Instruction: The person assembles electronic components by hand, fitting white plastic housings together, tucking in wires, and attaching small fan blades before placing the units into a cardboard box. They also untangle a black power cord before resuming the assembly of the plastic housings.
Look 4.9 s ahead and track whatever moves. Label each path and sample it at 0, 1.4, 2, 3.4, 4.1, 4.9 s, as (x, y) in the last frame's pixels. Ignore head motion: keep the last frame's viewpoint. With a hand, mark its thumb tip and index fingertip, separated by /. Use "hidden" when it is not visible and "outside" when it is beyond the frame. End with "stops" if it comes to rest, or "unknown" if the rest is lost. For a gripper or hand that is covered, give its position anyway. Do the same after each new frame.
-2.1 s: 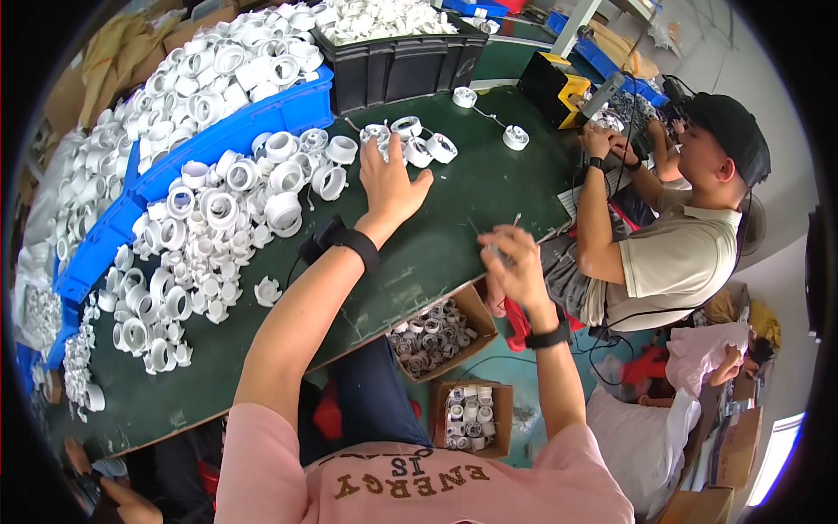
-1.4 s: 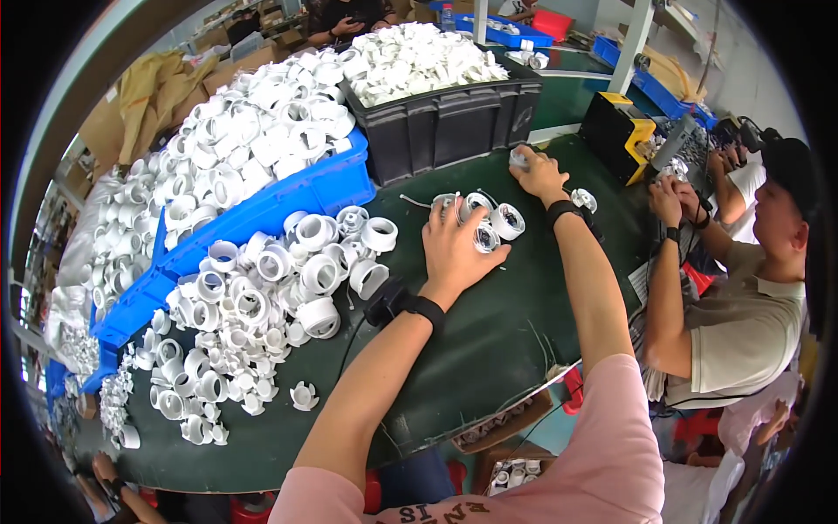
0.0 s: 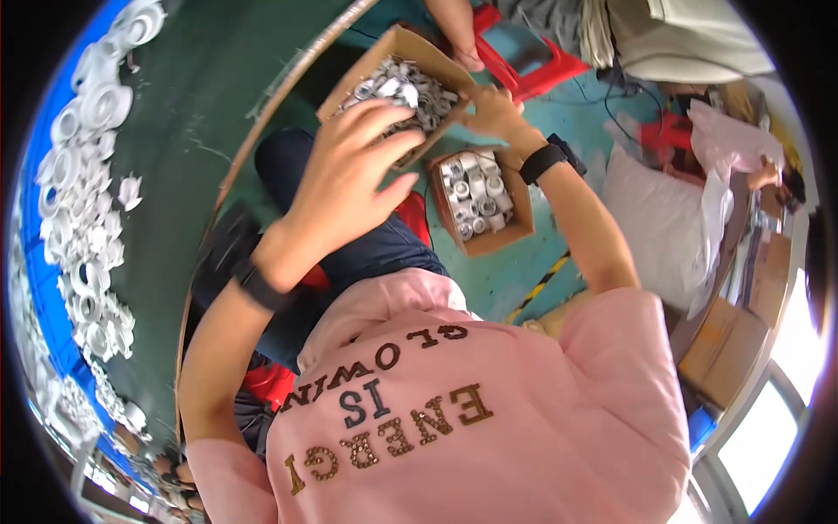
cardboard box of wired parts: (399, 94) (424, 165) stops
black power cord: hidden hidden hidden (484, 323) (478, 340) (509, 327)
left hand: (401, 177)/(410, 143) (551, 316)/(530, 338) (460, 279)/(453, 289) (482, 298)/(495, 290) (475, 334)/(496, 289) (501, 270)/(494, 264)
right hand: (465, 118)/(470, 92) (542, 301)/(528, 285) (546, 328)/(553, 353) (526, 358)/(515, 352) (498, 315)/(462, 268) (517, 337)/(484, 327)

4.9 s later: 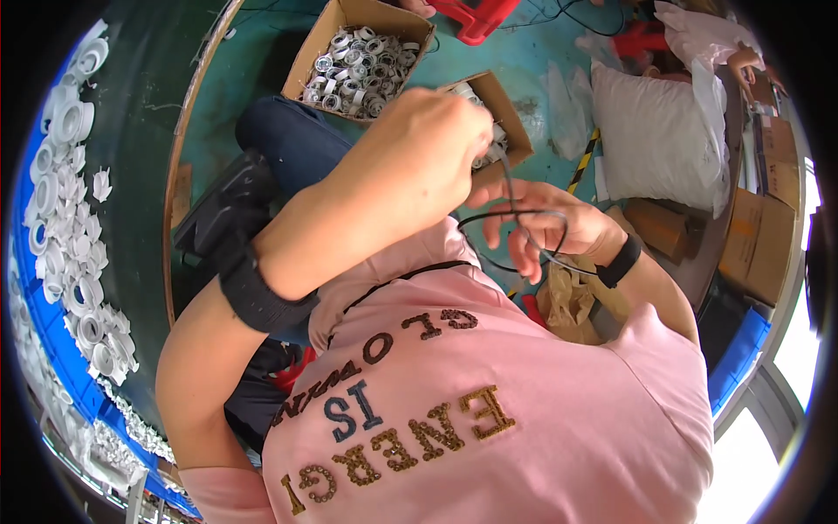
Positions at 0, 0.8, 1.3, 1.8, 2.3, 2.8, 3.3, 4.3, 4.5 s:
black power cord: (513, 214) (525, 200) (520, 181) (513, 209) (506, 228) (486, 230) (517, 222) (445, 217) (434, 246)
left hand: (476, 139)/(470, 140) (502, 181)/(479, 164) (539, 117)/(534, 144) (516, 61)/(510, 76) (501, 47)/(485, 64) (489, 113)/(484, 114) (415, 137)/(432, 102) (445, 222)/(429, 197) (452, 233)/(412, 225)
right hand: (527, 223)/(489, 231) (518, 181)/(501, 229) (497, 259)/(494, 244) (500, 288)/(483, 235) (489, 293)/(484, 276) (489, 286)/(515, 279) (544, 235)/(552, 243) (465, 218)/(440, 214) (467, 218)/(445, 221)

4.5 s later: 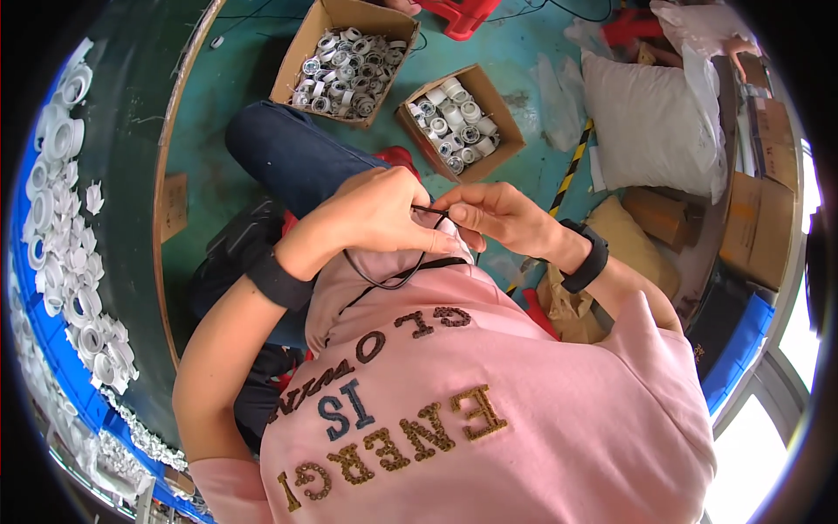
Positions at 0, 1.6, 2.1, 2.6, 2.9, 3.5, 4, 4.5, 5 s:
cardboard box of white housings: (458, 123) (452, 123) (491, 110) (610, 61) hidden hidden hidden hidden hidden
black power cord: (426, 242) hidden hidden (642, 285) (642, 285) (642, 285) hidden hidden hidden
left hand: (440, 228)/(400, 221) (303, 249)/(312, 245) (386, 175)/(384, 168) (316, 185)/(335, 110) (112, 351)/(99, 306) (197, 11)/outside (129, 51)/(175, 28) (101, 252)/(119, 236) (48, 372)/(47, 382)
right hand: (453, 212)/(432, 217) (484, 160)/(478, 163) (566, 128)/(572, 141) unknown

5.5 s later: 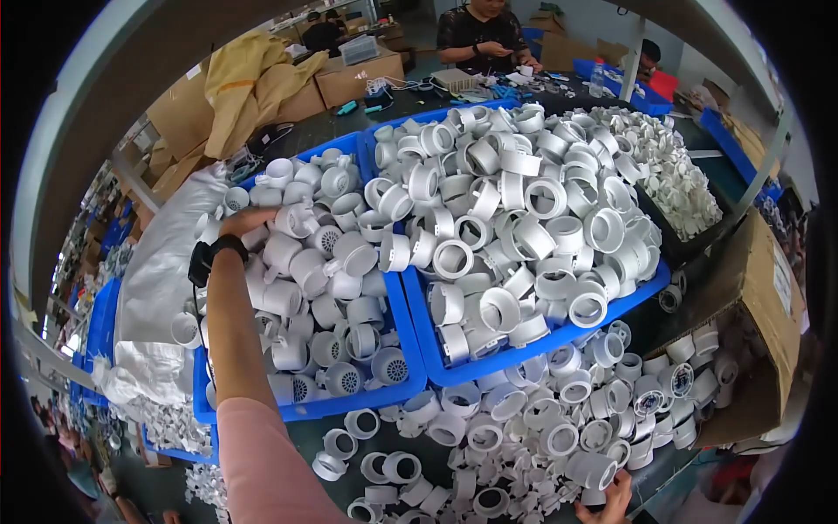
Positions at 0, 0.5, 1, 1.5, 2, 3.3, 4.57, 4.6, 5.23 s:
white outer housing cup: hidden (290, 244) (338, 314) (523, 477) outside (303, 521) hidden hidden hidden
white wired inner housing: (596, 495) (599, 492) (596, 479) (578, 514) outside hidden hidden hidden hidden
white wired inner housing: hidden hidden hidden (602, 490) (602, 490) (618, 517) outside outside outside
white wired inner housing: hidden hidden hidden hidden hidden hidden (627, 513) (627, 513) (614, 455)
left hand: (276, 213)/(271, 214) (314, 248)/(304, 230) (371, 366)/(373, 344) (533, 521)/(559, 505) outside (283, 366)/(248, 341) outside outside (253, 472)/(225, 469)
right hand: (577, 500)/(604, 477) (586, 499)/(611, 472) (587, 495)/(610, 467) (593, 516)/(573, 496) outside (614, 494)/(626, 469) outside outside (608, 455)/(618, 434)

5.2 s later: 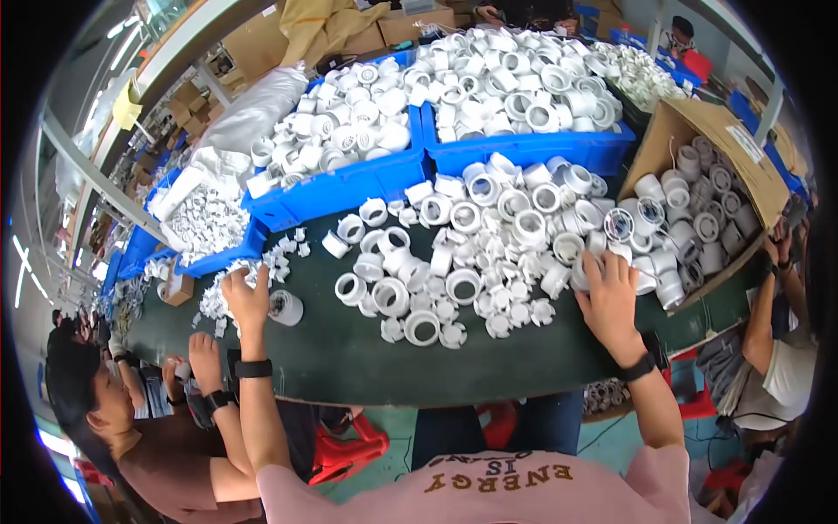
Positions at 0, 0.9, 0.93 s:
white outer housing cup: (245, 274) (522, 355) (532, 358)
white wired inner housing: (587, 272) (594, 309) (588, 325)
left hand: (264, 265)/(241, 263) (493, 299)/(521, 311) (513, 302)/(542, 317)
right hand: (587, 295)/(591, 255) (618, 301)/(603, 280) (605, 327)/(602, 301)

